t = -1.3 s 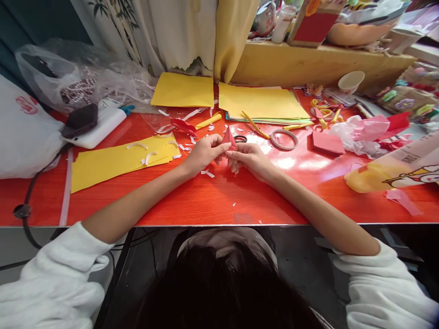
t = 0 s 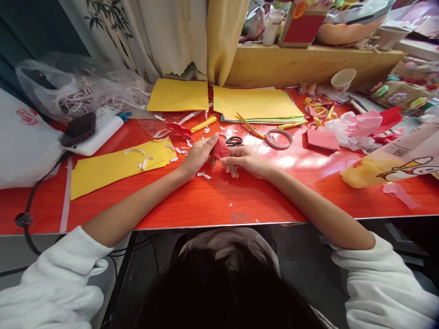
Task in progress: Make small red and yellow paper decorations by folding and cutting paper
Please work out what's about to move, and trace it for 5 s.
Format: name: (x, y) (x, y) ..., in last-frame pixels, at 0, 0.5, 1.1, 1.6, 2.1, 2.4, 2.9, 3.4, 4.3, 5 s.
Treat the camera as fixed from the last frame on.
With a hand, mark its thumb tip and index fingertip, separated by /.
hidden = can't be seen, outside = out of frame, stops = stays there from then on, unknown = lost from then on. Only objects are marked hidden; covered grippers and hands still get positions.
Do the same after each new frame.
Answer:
left hand: (222, 135)/(220, 153) (231, 150)/(222, 156) (229, 142)/(216, 155) (221, 139)/(214, 145) (225, 150)/(221, 145) (225, 152)/(224, 148) (226, 149)/(228, 144) (222, 149)/(227, 148) (221, 146)/(222, 147) (217, 148)/(222, 149)
right hand: (220, 161)/(225, 165) (220, 161)/(226, 170) (219, 162)/(225, 172) (223, 149)/(226, 154) (231, 145)/(228, 140) (230, 149)/(227, 144) (233, 147)/(231, 143) (228, 145)/(230, 146) (223, 150)/(222, 156) (223, 151)/(222, 159)

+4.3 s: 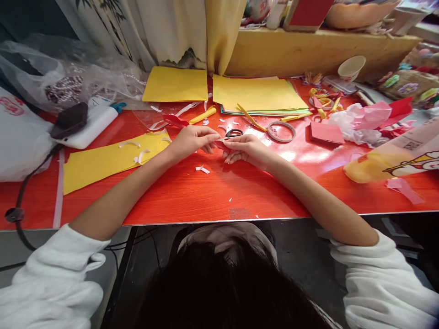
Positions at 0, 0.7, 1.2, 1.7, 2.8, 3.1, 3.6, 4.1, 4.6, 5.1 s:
small folded red paper: (221, 144) (224, 149) (228, 155) (225, 149) (230, 154) (230, 157) (224, 149) (223, 152) (224, 150) (224, 154)
left hand: (220, 139)/(222, 140) (216, 140)/(221, 142) (217, 144)/(225, 149) (221, 126)/(220, 139) (224, 152)/(226, 147) (227, 150)/(224, 151) (225, 141)/(216, 149) (228, 146)/(214, 156) (222, 144)/(215, 153) (226, 148)/(215, 158)
right hand: (222, 143)/(222, 149) (223, 144)/(221, 153) (230, 152)/(225, 159) (224, 147)/(222, 151) (226, 149)/(222, 155) (226, 153)/(220, 159) (221, 149)/(223, 156) (222, 155)/(221, 162) stops

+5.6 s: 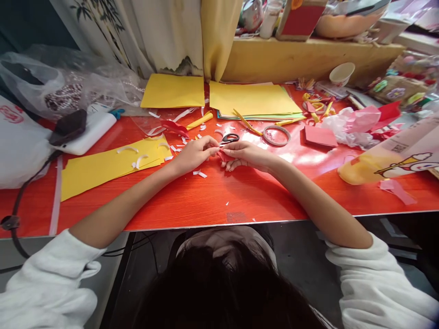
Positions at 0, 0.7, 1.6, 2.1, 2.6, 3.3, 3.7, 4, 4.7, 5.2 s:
small folded red paper: (223, 154) (223, 157) (221, 153) (217, 156) (215, 158) (214, 158) (213, 155) (215, 159) stops
left hand: (219, 149)/(218, 150) (221, 152)/(221, 153) (218, 147)/(217, 149) (216, 140)/(213, 147) (216, 146)/(215, 153) (215, 142)/(214, 148) (220, 143)/(214, 151) (217, 146)/(215, 153) (219, 150)/(205, 158) (219, 150)/(208, 158)
right hand: (222, 152)/(219, 157) (220, 155)/(221, 167) (219, 149)/(216, 161) (215, 152)/(214, 162) (215, 151)/(209, 165) (217, 156)/(209, 161) (212, 157)/(213, 161) (215, 153)/(215, 167) (211, 162)/(213, 167) (214, 156)/(213, 166)

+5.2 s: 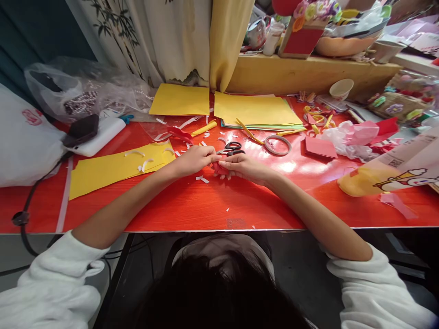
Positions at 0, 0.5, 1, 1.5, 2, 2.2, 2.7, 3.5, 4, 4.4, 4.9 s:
small folded red paper: (217, 167) (225, 153) (226, 154) (224, 156) (225, 159) (222, 158) (222, 160) stops
left hand: (222, 157)/(212, 164) (223, 153)/(223, 151) (224, 152)/(227, 149) (220, 152)/(227, 153) (225, 156)/(222, 161) (227, 153)/(219, 158) (228, 160)/(220, 170) (223, 160)/(220, 170) (224, 158)/(219, 170) (223, 160)/(219, 170) (222, 159)/(215, 169)
right hand: (217, 163)/(216, 172) (227, 152)/(223, 152) (227, 152)/(224, 153) (226, 154)/(222, 156) (225, 155)/(224, 161) (223, 155)/(224, 158) (221, 155)/(224, 157) (220, 155)/(224, 161) (223, 152)/(225, 159) (223, 154)/(225, 158) (220, 154)/(223, 158)

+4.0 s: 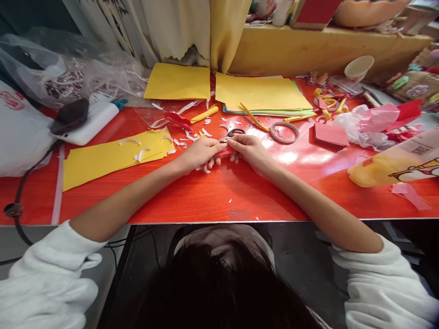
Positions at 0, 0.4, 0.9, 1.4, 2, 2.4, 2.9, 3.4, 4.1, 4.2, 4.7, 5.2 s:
small folded red paper: (226, 150) (226, 150) (225, 151) (227, 150) (227, 149) (227, 148) (227, 140) (229, 144) (229, 144) (229, 146) (228, 151) (229, 147)
left hand: (226, 146)/(221, 159) (225, 149)/(221, 159) (224, 147)/(217, 159) (225, 149)/(220, 161) (227, 149)/(220, 159) (224, 147)/(226, 142) (222, 135)/(224, 139) (226, 145)/(222, 152) (224, 145)/(220, 149) (226, 147)/(222, 152) stops
right hand: (226, 140)/(228, 147) (225, 142)/(228, 146) (222, 141)/(225, 146) (224, 139)/(228, 147) (224, 138)/(229, 141) (230, 138)/(235, 139) (232, 135)/(236, 138) (232, 135)/(237, 137) (230, 132)/(230, 141) (228, 135)/(231, 145) (223, 141)/(231, 150) (227, 133)/(229, 142)

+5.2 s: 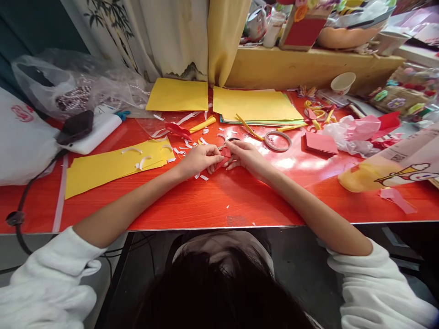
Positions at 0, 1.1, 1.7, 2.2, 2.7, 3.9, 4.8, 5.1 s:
small folded red paper: (226, 155) (227, 156) (218, 159) (217, 154) (217, 154) (221, 149) stops
left hand: (224, 158)/(219, 163) (226, 160)/(220, 167) (214, 140)/(212, 145) (221, 139)/(208, 151) (228, 148)/(218, 155) (225, 148)/(221, 151) (222, 151)/(225, 146) (222, 152)/(221, 152)
right hand: (224, 143)/(226, 151) (226, 147)/(231, 151) (220, 161)/(226, 162) (220, 153)/(218, 153) (219, 155)/(220, 164) (217, 155)/(220, 166) (224, 150)/(223, 151) (224, 154)/(220, 153)

